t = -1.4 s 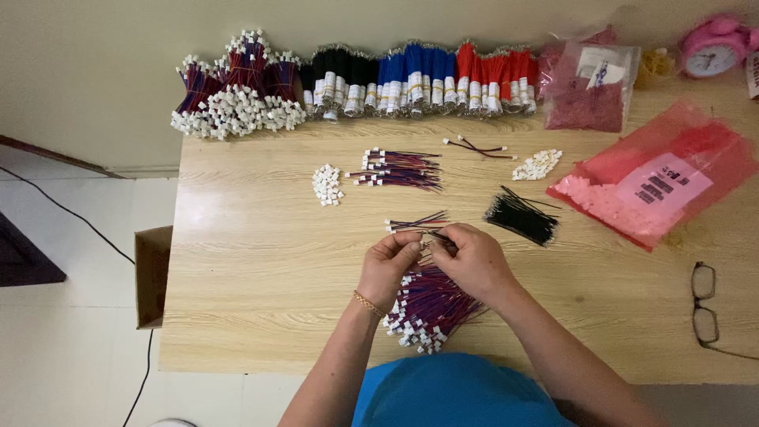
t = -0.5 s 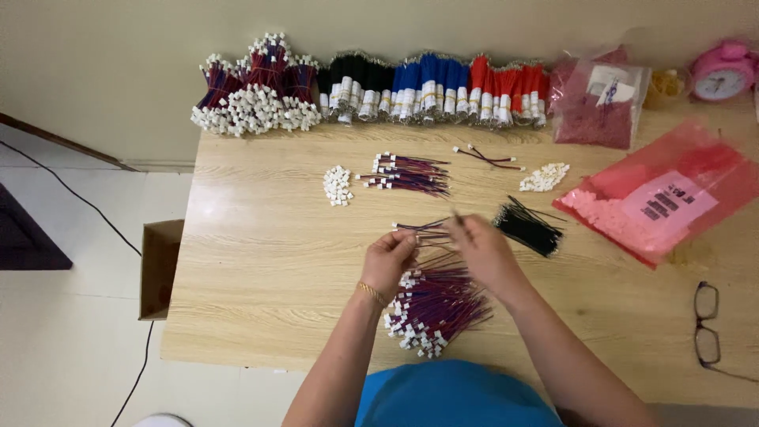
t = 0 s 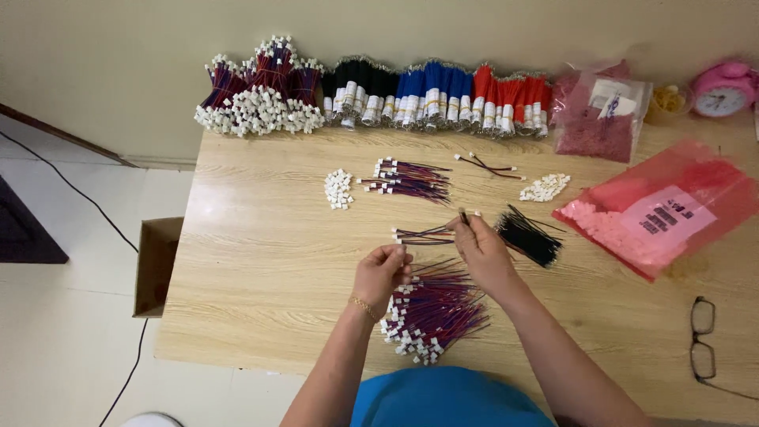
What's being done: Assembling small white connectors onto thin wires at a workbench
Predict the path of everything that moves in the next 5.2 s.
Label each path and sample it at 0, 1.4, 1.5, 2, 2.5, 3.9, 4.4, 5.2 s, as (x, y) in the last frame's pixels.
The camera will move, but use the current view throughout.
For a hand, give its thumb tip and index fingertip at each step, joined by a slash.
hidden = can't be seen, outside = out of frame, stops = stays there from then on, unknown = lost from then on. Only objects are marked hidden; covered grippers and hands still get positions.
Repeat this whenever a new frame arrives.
small bunch of black wires: (465, 221) (433, 216) (422, 222) (426, 240) (418, 251) (429, 247) (425, 250) (440, 247)
red-blue wire with white connector: hidden (414, 271) (414, 268) (409, 266) (409, 259) (408, 253) (410, 253) hidden
left hand: (402, 251)/(404, 252) (389, 281)/(391, 276) (389, 276)/(394, 271) (395, 264)/(393, 257) (407, 258)/(405, 254) (396, 255)/(398, 244) (403, 256)/(403, 247) (407, 281)/(405, 275)
right hand: (461, 225)/(449, 229) (427, 221)/(433, 220) (423, 237)/(422, 236) (433, 251)/(419, 245) (415, 262)/(413, 263) (413, 259)/(418, 253) (408, 253)/(417, 247) (434, 254)/(434, 251)

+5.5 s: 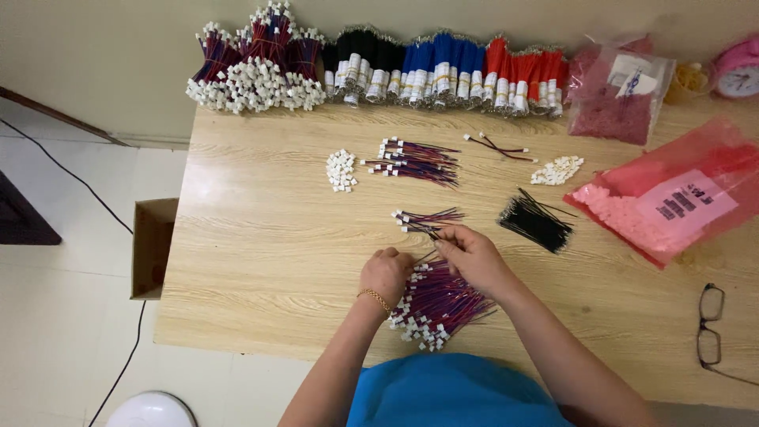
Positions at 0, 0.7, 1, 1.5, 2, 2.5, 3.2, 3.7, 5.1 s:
small bunch of black wires: (445, 238) (442, 239) (443, 228) (443, 212) (464, 235) (460, 238) (444, 242) (439, 237) (437, 239)
small pile of wires with white connectors: (425, 221) (425, 221) (421, 222) (423, 200) stops
red-blue wire with white connector: hidden hidden hidden hidden hidden (434, 256) (417, 250) stops
left hand: (408, 268)/(408, 267) (411, 275)/(414, 273) (415, 273)/(417, 268) (390, 264)/(403, 261) (425, 276)/(418, 265) (428, 266)/(424, 259) (413, 244)/(416, 241) (413, 242)/(416, 245) (406, 239)/(412, 239)
right hand: (443, 245)/(439, 240) (440, 244)/(438, 241) (423, 244)/(424, 238) (440, 218)/(441, 211) (459, 243)/(458, 241) (450, 243)/(450, 241) (433, 250)/(431, 247) stops

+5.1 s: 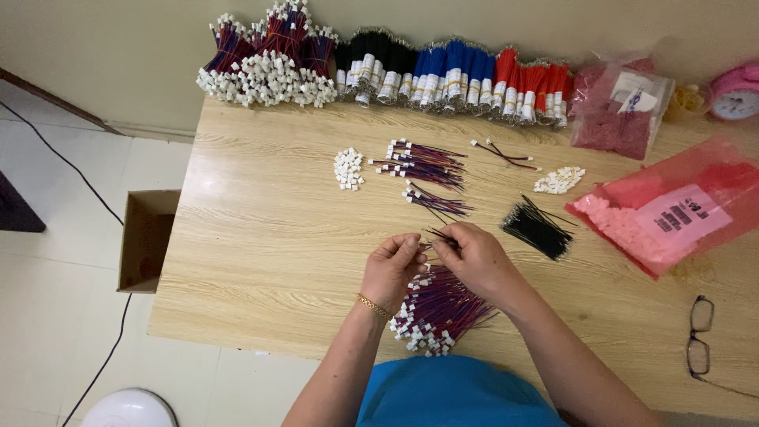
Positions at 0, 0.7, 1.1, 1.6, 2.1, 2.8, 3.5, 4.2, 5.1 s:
small bunch of black wires: (446, 238) (447, 240) (443, 242) (491, 191) (448, 233) stops
red-blue wire with white connector: (425, 248) (426, 247) (426, 245) (425, 212) stops
left hand: (413, 238)/(418, 238) (415, 239)/(421, 239) (421, 239)/(425, 242) (406, 209)/(406, 207) (395, 267)/(393, 263) (400, 256)/(397, 251) (421, 245)/(420, 240) (417, 243)/(422, 235) (424, 241)/(429, 232)
right hand: (436, 246)/(437, 242) (434, 245)/(442, 246) (429, 246)/(437, 244) (482, 194)/(478, 195) (443, 238)/(441, 232) (442, 240)/(438, 237) (434, 243)/(435, 241) (437, 242)/(442, 241) (433, 237)/(439, 238)

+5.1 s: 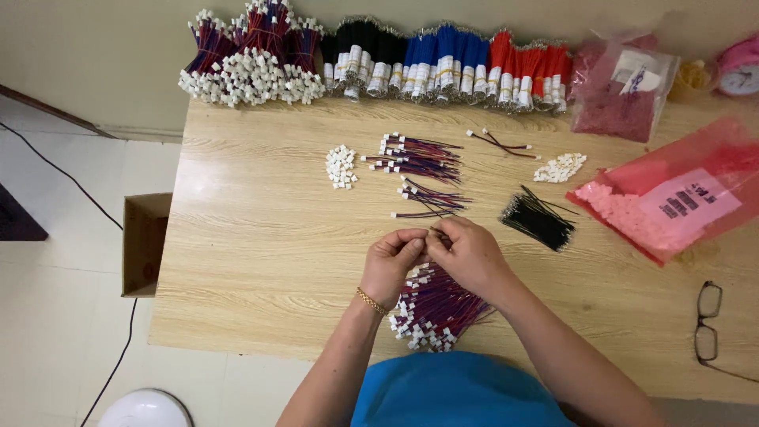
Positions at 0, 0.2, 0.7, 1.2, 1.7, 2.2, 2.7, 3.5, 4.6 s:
small bunch of black wires: (441, 236) (438, 232) (480, 211) (458, 237) (452, 241) (449, 241) (443, 244) (439, 241) hidden
red-blue wire with white connector: hidden hidden hidden (430, 257) (431, 252) (428, 249) (424, 248) (425, 246) (425, 228)
left hand: (420, 241)/(425, 231) (416, 238)/(420, 230) (433, 272)/(427, 255) (413, 271)/(409, 265) (420, 253)/(425, 246) (417, 246)/(420, 239) (413, 245)/(415, 236) (419, 243)/(417, 235) (419, 261)/(416, 258)
right hand: (429, 238)/(435, 238) (428, 237)/(429, 237) (474, 218)/(472, 217) (448, 243)/(444, 242) (440, 243)/(442, 240) (440, 245)/(439, 244) (434, 249)/(436, 247) (432, 249)/(439, 251) (450, 242)/(443, 232)

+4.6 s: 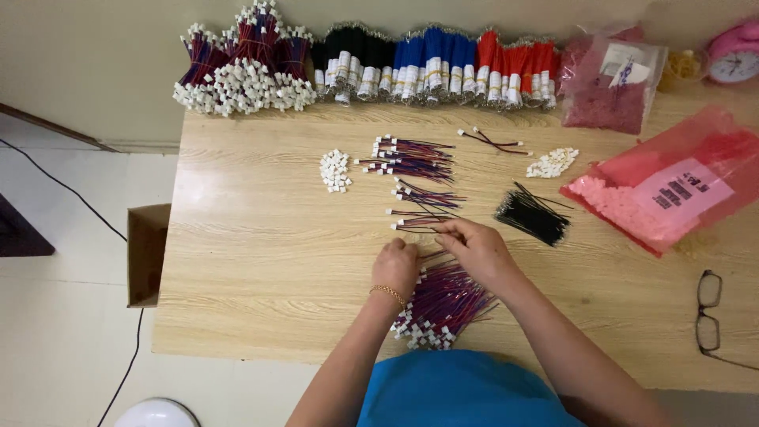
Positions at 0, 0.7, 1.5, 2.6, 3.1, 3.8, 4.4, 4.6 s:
red-blue wire with white connector: (431, 255) (422, 245) (421, 243) (423, 231) stops
small bunch of black wires: hidden hidden hidden hidden (524, 203) (552, 195) (523, 216) (513, 224)
left hand: (417, 261)/(413, 258) (409, 236)/(411, 239) (408, 234)/(414, 234) (407, 216)/(408, 221) (406, 246)/(396, 227) (390, 250)/(389, 234) (442, 245)/(454, 220) (431, 234)/(448, 224)
right hand: (442, 240)/(435, 230) (432, 240)/(435, 239) (429, 239)/(434, 241) (477, 218)/(479, 209) (511, 221)/(521, 215) (549, 199)/(548, 193) (441, 268)/(433, 260) (438, 266)/(428, 253)

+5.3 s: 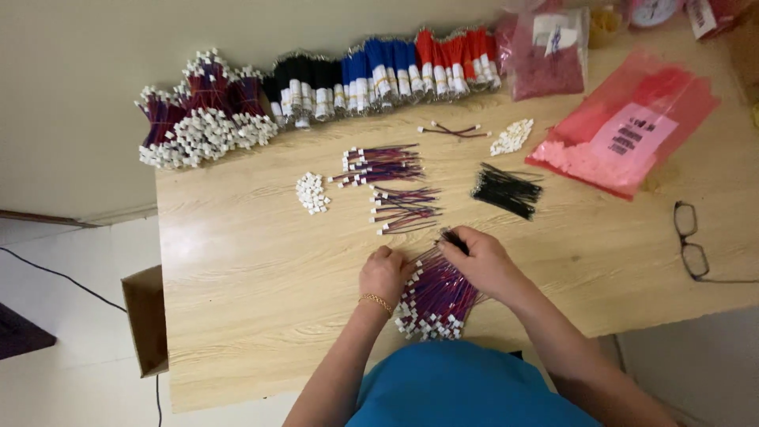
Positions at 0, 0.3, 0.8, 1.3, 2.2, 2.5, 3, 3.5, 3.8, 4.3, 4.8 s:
small bunch of black wires: (454, 241) (450, 235) (452, 239) (444, 246) (442, 240) (442, 240) (435, 237) (468, 190) (471, 213) (455, 228) (451, 239)
red-blue wire with white connector: (419, 255) (419, 251) (420, 256) (420, 255) (414, 238) (415, 239) (416, 235) (410, 223) (410, 228) (410, 228) hidden
left hand: (414, 268)/(402, 263) (410, 268)/(403, 263) (404, 268)/(397, 267) (414, 255)/(414, 247) (401, 236)/(406, 228) (405, 238)/(408, 228) (408, 236)/(409, 226) (384, 219)/(382, 213) (424, 261)/(422, 246) (419, 269)/(417, 263) (427, 245)/(422, 235)
right hand: (445, 247)/(443, 245) (437, 239)/(436, 234) (439, 251)/(438, 245) (424, 255)/(431, 243) (424, 241)/(428, 237) (423, 244)/(431, 241) (419, 236)/(426, 231) (455, 202)/(463, 207) (461, 215)/(462, 212) (444, 230)/(438, 224) (435, 243)/(432, 236)

